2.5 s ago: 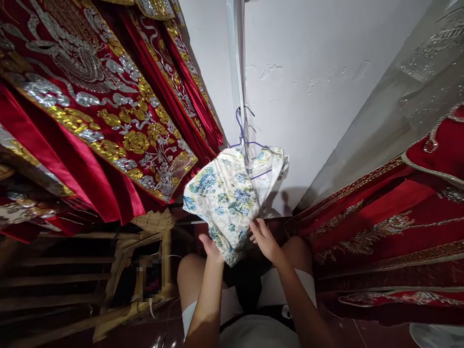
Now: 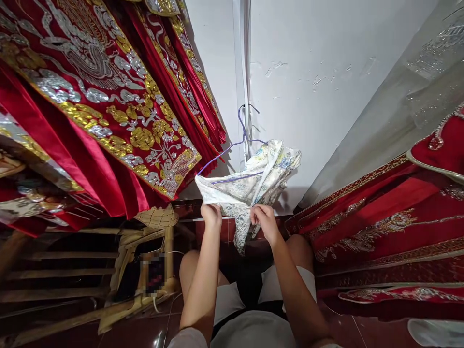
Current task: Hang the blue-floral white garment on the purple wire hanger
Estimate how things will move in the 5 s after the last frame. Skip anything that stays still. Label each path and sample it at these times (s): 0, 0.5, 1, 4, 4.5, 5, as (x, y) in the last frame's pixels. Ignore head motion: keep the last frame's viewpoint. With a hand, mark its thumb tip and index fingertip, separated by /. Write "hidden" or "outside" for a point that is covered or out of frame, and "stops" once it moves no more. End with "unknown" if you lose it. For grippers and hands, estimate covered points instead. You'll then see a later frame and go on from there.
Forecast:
blue-floral white garment: (248, 189) (265, 192) (255, 231) (257, 172) (206, 245) (247, 192)
purple wire hanger: (243, 157) (243, 157) (243, 157) (238, 132) (206, 207) (271, 154)
left hand: (208, 194)/(213, 191) (241, 209)/(241, 204) (248, 195)/(253, 206) (220, 150)/(215, 158) (220, 156)/(229, 176) unknown
right hand: (250, 209)/(252, 219) (268, 209)/(272, 218) (253, 229)/(247, 217) unknown

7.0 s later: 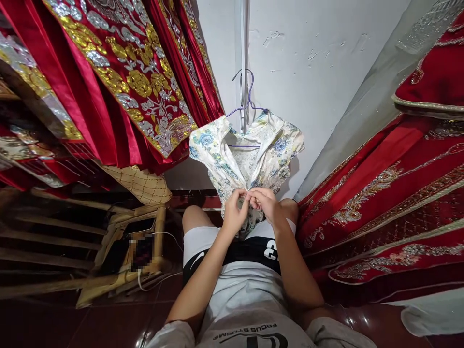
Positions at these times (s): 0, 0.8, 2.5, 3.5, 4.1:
blue-floral white garment: (245, 166) (242, 168) (253, 210) (231, 174) (235, 175)
left hand: (247, 197)/(249, 196) (242, 149)/(241, 138) (269, 186)/(271, 187) (201, 154)/(197, 155) (199, 153)/(191, 152)
right hand: (249, 191)/(248, 199) (248, 128)/(250, 133) unknown

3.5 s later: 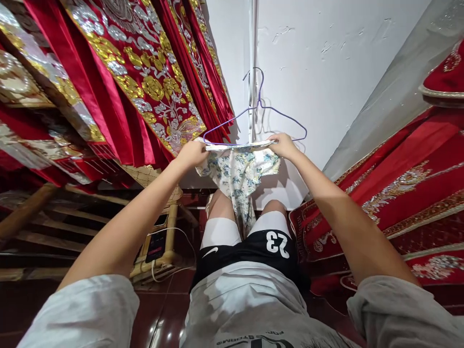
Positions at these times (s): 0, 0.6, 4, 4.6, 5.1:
blue-floral white garment: (239, 174) (243, 175) (238, 171) (237, 171) (250, 161)
purple wire hanger: (257, 124) (257, 124) (245, 122) (249, 124) (249, 124)
right hand: (267, 147)/(263, 147) (270, 150)/(271, 149) (250, 191)/(253, 192) (258, 184)/(261, 192) (254, 180)/(254, 185)

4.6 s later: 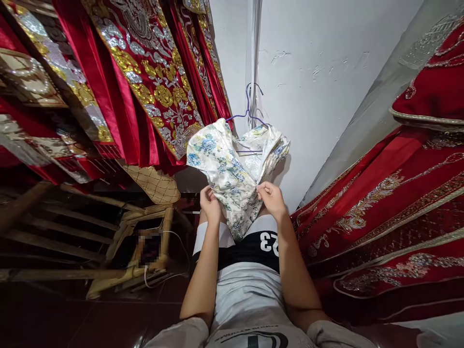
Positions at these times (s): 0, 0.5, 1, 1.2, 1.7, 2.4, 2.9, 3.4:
blue-floral white garment: (236, 174) (249, 165) (242, 166) (248, 172) (236, 166) (252, 187) (251, 204) (240, 194)
left hand: (217, 191)/(213, 187) (252, 194)/(253, 193) (251, 191)/(255, 185) (248, 144)/(252, 134) (185, 137)/(188, 138) (231, 173)/(234, 176) (249, 173)/(249, 171) (218, 186)/(213, 189)
right hand: (256, 187)/(258, 194) (252, 182)/(252, 187) (257, 121)/(259, 128) (254, 128)/(257, 136) (249, 166)/(250, 171) (257, 181)/(257, 189) (250, 181)/(248, 174) (253, 152)/(253, 155)

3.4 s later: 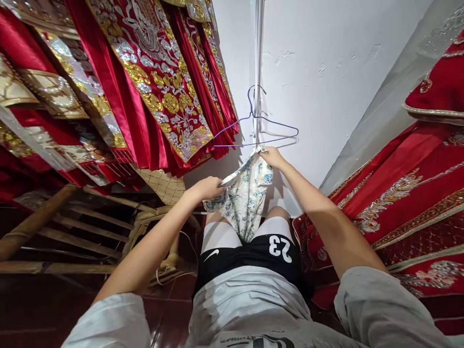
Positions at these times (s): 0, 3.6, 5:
blue-floral white garment: (245, 195) (249, 176) (255, 166)
right hand: (258, 153)/(258, 157) (267, 154)/(274, 130) (258, 122)/(260, 132)

